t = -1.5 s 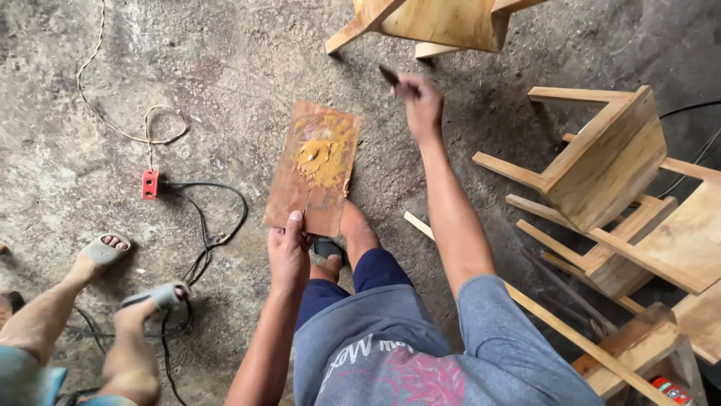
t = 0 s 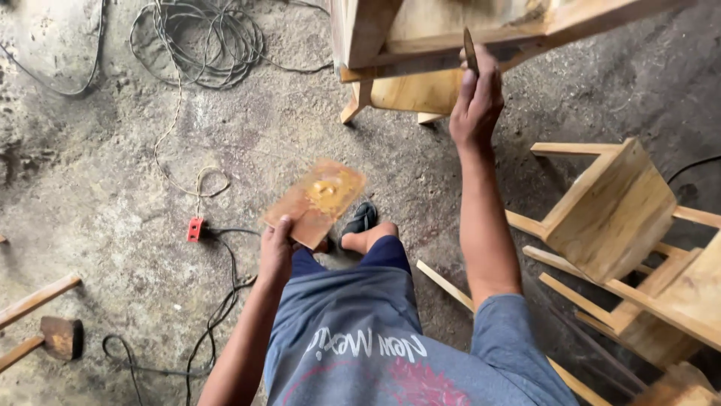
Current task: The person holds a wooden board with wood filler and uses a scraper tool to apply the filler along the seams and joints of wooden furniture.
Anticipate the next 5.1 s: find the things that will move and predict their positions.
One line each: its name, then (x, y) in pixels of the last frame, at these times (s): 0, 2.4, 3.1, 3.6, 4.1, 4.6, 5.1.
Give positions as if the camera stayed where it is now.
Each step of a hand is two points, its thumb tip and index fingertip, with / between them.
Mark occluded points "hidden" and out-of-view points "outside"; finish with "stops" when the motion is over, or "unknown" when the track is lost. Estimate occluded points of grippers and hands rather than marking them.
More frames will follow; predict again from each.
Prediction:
wooden board with orange filler: (315, 202) (313, 140) (307, 119) (294, 111) (266, 117) (263, 113) (276, 115)
dark-handled scraper knife: (471, 56) hidden hidden hidden (312, 142) (280, 125) (290, 129)
left hand: (285, 219)/(292, 211) (290, 150)/(296, 149) (277, 140)/(287, 134) (269, 145)/(278, 136) (255, 154)/(260, 141) (257, 156)/(259, 144) (265, 158)/(267, 146)

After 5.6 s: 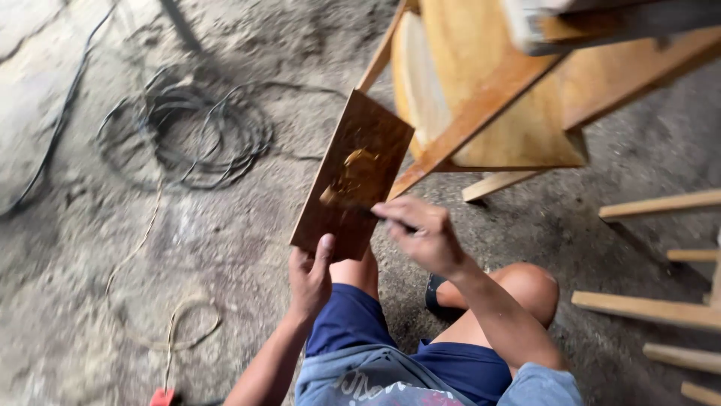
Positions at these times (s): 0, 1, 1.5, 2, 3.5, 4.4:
wooden board with orange filler: (353, 176) (388, 236) stops
dark-handled scraper knife: (366, 210) (563, 43) (564, 43) (547, 52) (541, 75) (552, 76)
left hand: (325, 239)/(326, 223) (355, 251)/(362, 245) (355, 252)/(362, 247) (354, 250)/(360, 243) (352, 253)/(358, 244) (354, 253)/(361, 250)
right hand: (391, 220)/(381, 205) (521, 83)/(542, 64) (535, 88)/(559, 65) (523, 103)/(542, 80) (509, 116)/(529, 97) (530, 116)/(549, 93)

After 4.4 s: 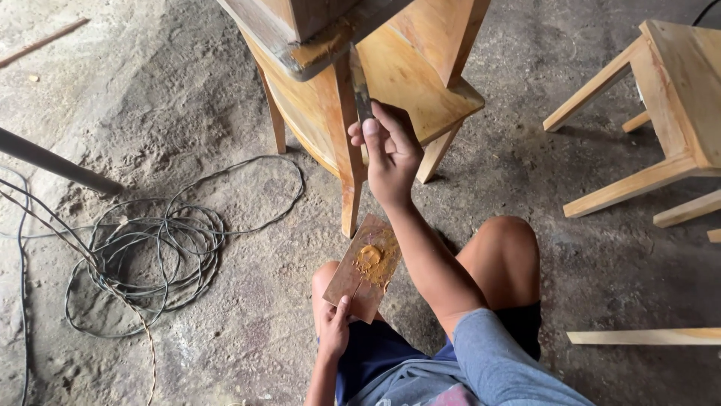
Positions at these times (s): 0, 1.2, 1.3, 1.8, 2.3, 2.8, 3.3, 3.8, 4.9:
wooden board with orange filler: (365, 268) (363, 274) (362, 271) (363, 269) (365, 267) (370, 259) (369, 254) (372, 255) (396, 242)
dark-handled scraper knife: (362, 92) (327, 105) (344, 100) (343, 83) (295, 124) (404, 31) (387, 25) (378, 15) outside
left hand: (345, 298)/(351, 291) (343, 297)/(347, 287) (343, 297)/(347, 286) (344, 296)/(346, 283) (346, 293)/(351, 286) (352, 287)/(358, 280) (353, 281)/(358, 274) (354, 282)/(361, 276) (355, 303)/(365, 301)
right hand: (369, 126)/(369, 104) (330, 143)/(331, 122) (343, 141)/(344, 119) (341, 134)/(345, 109) (329, 151)/(321, 143) (453, 52)/(437, 36) (438, 31)/(417, 28) (424, 14)/(406, 19) outside

